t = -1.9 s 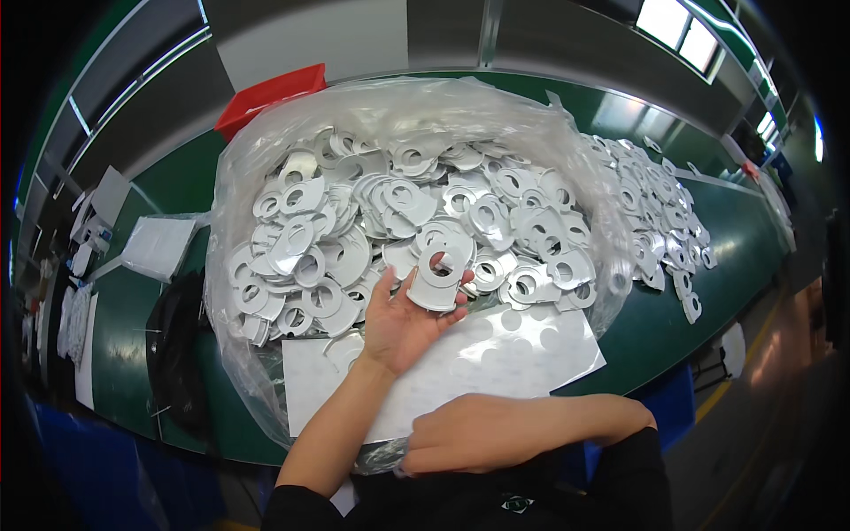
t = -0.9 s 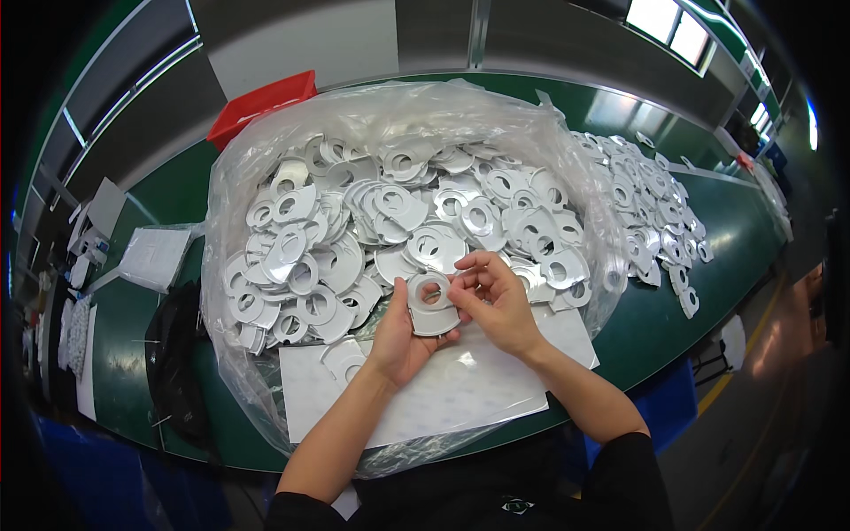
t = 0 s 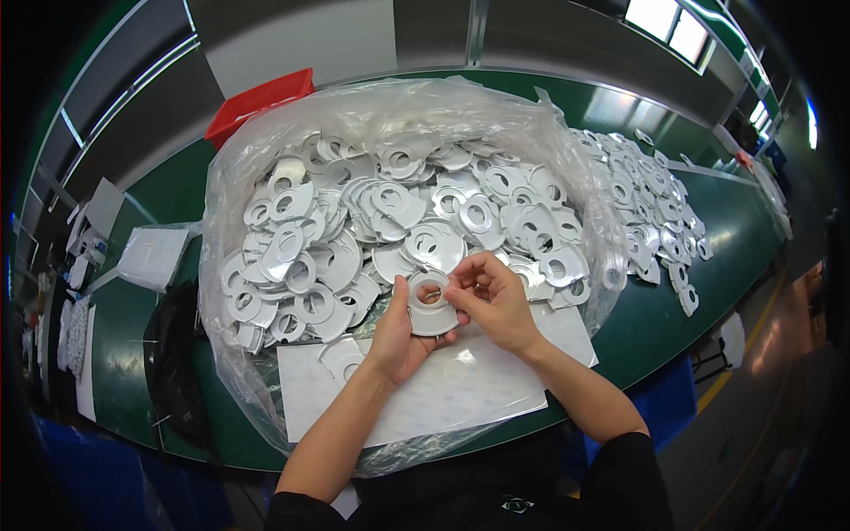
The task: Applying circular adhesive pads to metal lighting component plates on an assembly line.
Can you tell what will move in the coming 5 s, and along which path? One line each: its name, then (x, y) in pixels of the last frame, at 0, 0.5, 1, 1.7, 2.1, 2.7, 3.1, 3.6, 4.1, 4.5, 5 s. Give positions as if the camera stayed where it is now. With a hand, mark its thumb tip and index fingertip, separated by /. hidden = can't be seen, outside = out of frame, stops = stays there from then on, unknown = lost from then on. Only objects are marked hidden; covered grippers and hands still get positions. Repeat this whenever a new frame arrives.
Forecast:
metal plate with round hole: (432, 304) (431, 304) (429, 302) (440, 312) (445, 317) (439, 315) (525, 211) hidden hidden hidden hidden
metal plate with round hole: hidden hidden hidden (396, 318) (396, 318) (396, 318) (396, 318) (414, 308) (394, 272) (371, 292) (403, 283)
translucent adhesive ring: (429, 291) (429, 291) (428, 290) (439, 299) (446, 304) (439, 302) hidden hidden hidden hidden hidden
left hand: (396, 276)/(446, 285) (396, 275)/(437, 293) (396, 279)/(445, 277) (401, 280)/(459, 297) (409, 284)/(470, 310) (400, 275)/(461, 303) (396, 266)/(411, 247) (402, 332)/(402, 310) (384, 279)/(371, 282) (341, 265)/(364, 289) (397, 274)/(406, 257)
right hand: (450, 293)/(455, 275) (447, 297)/(453, 281) (460, 308)/(444, 279) (459, 291)/(452, 288) (449, 291)/(464, 304) (455, 304)/(465, 302) (560, 218)/(550, 216) (431, 371)/(429, 360) (427, 360)/(424, 336) (428, 365)/(424, 337) (432, 366)/(427, 347)

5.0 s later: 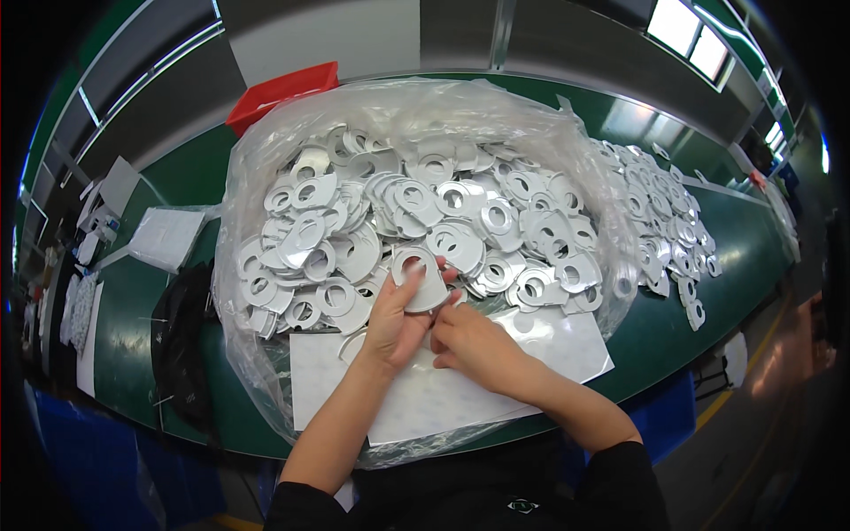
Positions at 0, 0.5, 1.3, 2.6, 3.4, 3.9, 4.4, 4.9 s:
metal plate with round hole: (420, 279) (422, 283) (444, 304) (443, 304) (452, 310) (461, 321) (457, 323) hidden
translucent adhesive ring: hidden hidden (444, 291) (439, 289) (451, 298) (465, 307) (461, 311) hidden
left hand: (415, 269)/(425, 253) (387, 264)/(437, 264) (412, 275)/(463, 291) (447, 291)/(453, 290) (463, 303)/(463, 285) (422, 277)/(472, 286) (424, 271)/(476, 293) (391, 281)/(380, 233)
right hand: (442, 363)/(439, 344) (449, 370)/(453, 366) (462, 292)/(469, 285) (469, 296)/(468, 286) (472, 289)/(467, 284) (458, 304)/(492, 305) (478, 305)/(491, 307) (625, 209)/(613, 206)

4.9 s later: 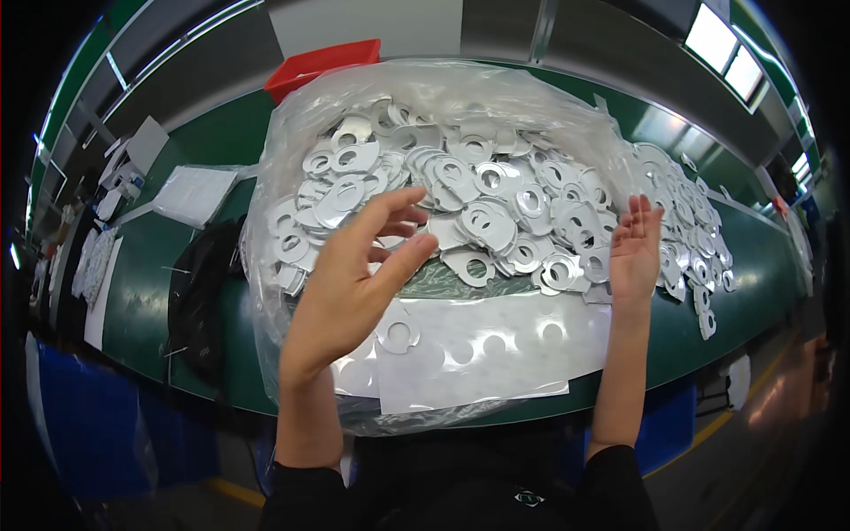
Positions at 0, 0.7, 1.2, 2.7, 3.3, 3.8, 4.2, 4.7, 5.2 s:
metal plate with round hole: (396, 329) (403, 315) (441, 267) (451, 276) (452, 276) (448, 275) (459, 283) (465, 295) (472, 284)
translucent adhesive ring: hidden hidden hidden (452, 265) (452, 264) (448, 262) (461, 272) (470, 282) (479, 272)
left hand: (431, 242)/(422, 198) (395, 331)/(412, 284) (409, 236)/(464, 243) (420, 245)/(464, 267) (433, 251)/(462, 268) (454, 269)/(460, 266) (467, 273)/(482, 278) (424, 249)/(482, 293) (433, 243)/(490, 270)
right hand: (650, 208)/(639, 204) (443, 370)/(434, 340) (441, 378)/(435, 361) (471, 268)/(479, 260) (472, 272)/(476, 261) (488, 270)/(482, 243) (483, 266)/(480, 264) (465, 284)/(502, 282) (498, 269)/(498, 266)

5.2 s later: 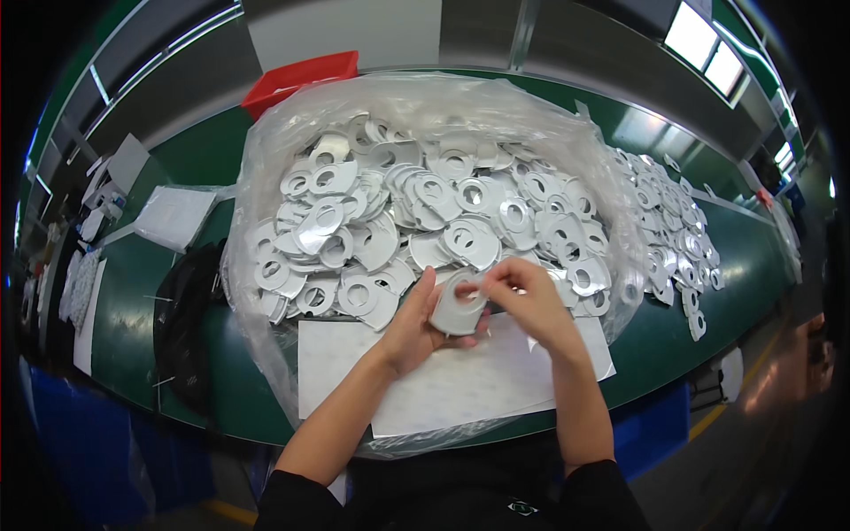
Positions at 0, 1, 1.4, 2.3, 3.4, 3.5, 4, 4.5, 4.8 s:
metal plate with round hole: (364, 299) (397, 275) (400, 284) (437, 301) (435, 302) (434, 303) (433, 303) (437, 303) (442, 307)
left hand: (419, 263)/(478, 288) (374, 301)/(371, 286) (364, 252)/(407, 264) (402, 270)/(457, 286) (405, 269)/(449, 288) (421, 276)/(449, 290) (437, 295)/(448, 293) (440, 301)/(455, 289) (446, 305)/(461, 292)
right hand: (486, 287)/(486, 283) (419, 361)/(421, 333) (424, 364)/(428, 347) (463, 287)/(476, 279) (455, 293)/(470, 289) (455, 293)/(469, 290) (452, 294)/(463, 290) (471, 282)/(472, 267) (462, 288)/(456, 283)

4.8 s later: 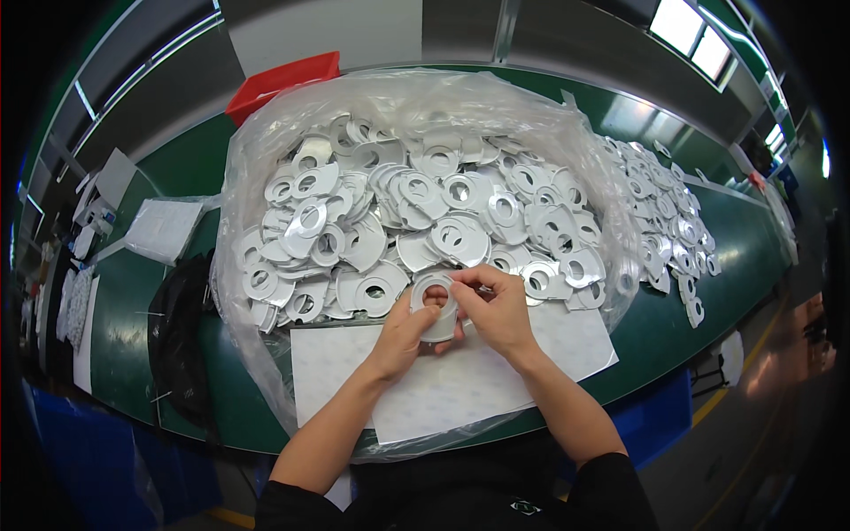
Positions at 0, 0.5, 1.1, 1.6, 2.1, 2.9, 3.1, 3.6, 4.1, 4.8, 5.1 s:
metal plate with round hole: (433, 308) (441, 321) (440, 318) (659, 191) hidden hidden hidden hidden hidden hidden hidden
metal plate with round hole: (304, 228) (304, 228) (304, 228) (304, 228) (312, 223) (437, 288) (445, 292) (437, 299) stops
left hand: (437, 306)/(452, 292) (397, 282)/(467, 312) (389, 269)/(460, 306) (317, 245)/(304, 223) (327, 250)/(313, 232) (412, 279)/(445, 270) (417, 277)/(454, 276) (402, 273)/(452, 285) stops
right hand: (452, 287)/(446, 282) (447, 294)/(467, 305) (458, 304)/(470, 301) (636, 214)/(623, 195) (409, 439)/(396, 415) (406, 439)/(396, 422) (408, 439)/(406, 425) (473, 267)/(487, 265) (454, 284)/(472, 279) (455, 282)/(467, 284) (453, 285)/(467, 288)

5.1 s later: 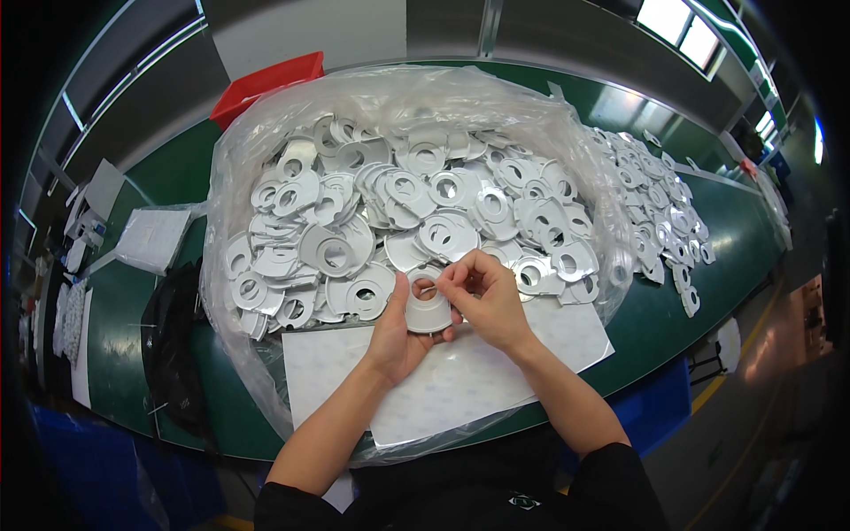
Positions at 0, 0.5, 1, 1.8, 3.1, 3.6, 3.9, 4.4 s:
metal plate with round hole: (426, 300) (424, 302) (430, 305) (442, 314) (624, 158) hidden hidden hidden
metal plate with round hole: (327, 251) (327, 251) (327, 251) (327, 251) hidden (329, 247) (390, 280) (422, 289)
translucent adhesive ring: (424, 287) (421, 288) (430, 292) (444, 299) hidden hidden hidden hidden
left hand: (396, 273)/(437, 284) (428, 293)/(433, 286) (445, 298)/(447, 296) (388, 276)/(459, 300) (351, 268)/(362, 225) (328, 257)/(322, 250) (373, 261)/(382, 264) (388, 264)/(436, 271)
right hand: (443, 284)/(458, 286) (451, 291)/(448, 277) (452, 282)/(445, 272) (441, 302)/(467, 283) (637, 202)/(627, 190) (400, 415)/(380, 385) (400, 401)/(384, 375) (405, 407)/(406, 394)

